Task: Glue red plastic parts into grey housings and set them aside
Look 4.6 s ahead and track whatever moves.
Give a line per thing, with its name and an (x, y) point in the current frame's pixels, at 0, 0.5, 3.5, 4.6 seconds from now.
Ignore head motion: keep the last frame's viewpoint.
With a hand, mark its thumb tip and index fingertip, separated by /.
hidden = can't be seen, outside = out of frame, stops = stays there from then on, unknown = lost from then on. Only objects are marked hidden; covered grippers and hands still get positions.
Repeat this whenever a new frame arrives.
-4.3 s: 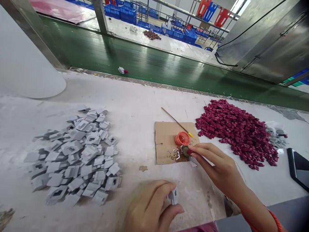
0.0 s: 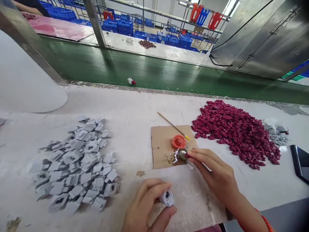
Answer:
grey plastic housing: (168, 198) (165, 192) (145, 78) (145, 78)
red plastic part: (187, 155) (172, 189) (149, 79) (149, 79)
grey plastic housing: hidden hidden (198, 206) (172, 207)
red plastic part: hidden hidden (229, 195) (184, 154)
left hand: (170, 203)/(171, 185) (165, 196)/(166, 187) (186, 213)/(185, 194) (181, 211)/(174, 205)
right hand: (194, 158)/(187, 155) (187, 198)/(185, 193) (224, 189)/(222, 187) (192, 156)/(184, 153)

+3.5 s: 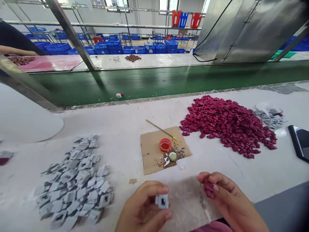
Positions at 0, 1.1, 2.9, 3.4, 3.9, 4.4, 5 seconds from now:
grey plastic housing: (162, 201) (156, 207) (138, 88) (127, 85) stops
red plastic part: (209, 188) (169, 155) (140, 85) (131, 85) stops
grey plastic housing: hidden hidden hidden hidden (115, 177) (160, 202) (163, 198)
red plastic part: hidden hidden (208, 144) (210, 154) (213, 166) (183, 156) (171, 156)
left hand: (168, 212)/(169, 194) (167, 211)/(163, 206) (145, 89)/(143, 87) (108, 130)/(102, 130) (114, 176)/(121, 167) (168, 212)/(163, 194) (164, 201)/(163, 190)
right hand: (209, 183)/(207, 182) (178, 156)/(170, 155) (204, 150)/(202, 145) unknown

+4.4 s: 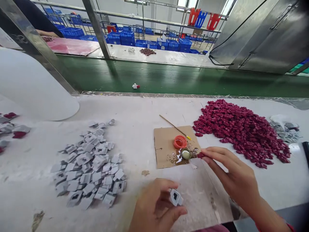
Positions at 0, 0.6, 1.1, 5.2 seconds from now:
grey plastic housing: (176, 197) (170, 190) (169, 187) (107, 90)
red plastic part: (201, 155) (187, 154) (178, 188) (111, 90)
left hand: (183, 208)/(178, 189) (176, 197)/(177, 186) (176, 196)/(177, 190) (174, 210)/(170, 206)
right hand: (207, 159)/(202, 154) (194, 158)/(187, 155) (187, 192)/(181, 190) (192, 156)/(183, 155)

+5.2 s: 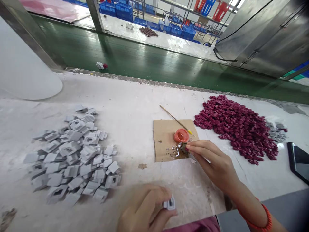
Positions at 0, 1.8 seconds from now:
red plastic part: (187, 148) (165, 193)
right hand: (194, 151)/(185, 149) (186, 207)/(180, 186)

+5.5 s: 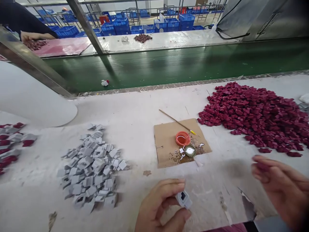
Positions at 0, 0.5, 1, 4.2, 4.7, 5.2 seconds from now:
grey plastic housing: hidden hidden (171, 198) (125, 81) stops
red plastic part: (262, 166) (202, 158) (187, 152) (128, 81) stops
red plastic part: hidden hidden hidden (209, 161) (192, 151) (199, 162)
right hand: (258, 168)/(247, 162) (213, 162)/(207, 155) (199, 155)/(189, 153) (215, 166)/(208, 157) (201, 157)/(190, 154) (207, 170)/(199, 163)

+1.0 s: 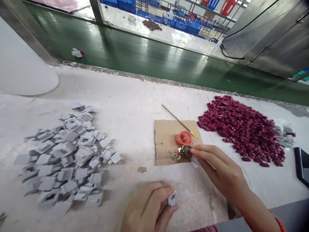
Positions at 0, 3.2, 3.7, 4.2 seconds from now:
grey plastic housing: (172, 198) (138, 61) stops
red plastic part: (190, 152) (142, 62) stops
red plastic part: hidden (211, 163) (194, 152) (202, 164)
right hand: (200, 156)/(192, 153) (215, 168)/(211, 160) (201, 158)/(193, 154) (207, 172)/(204, 165)

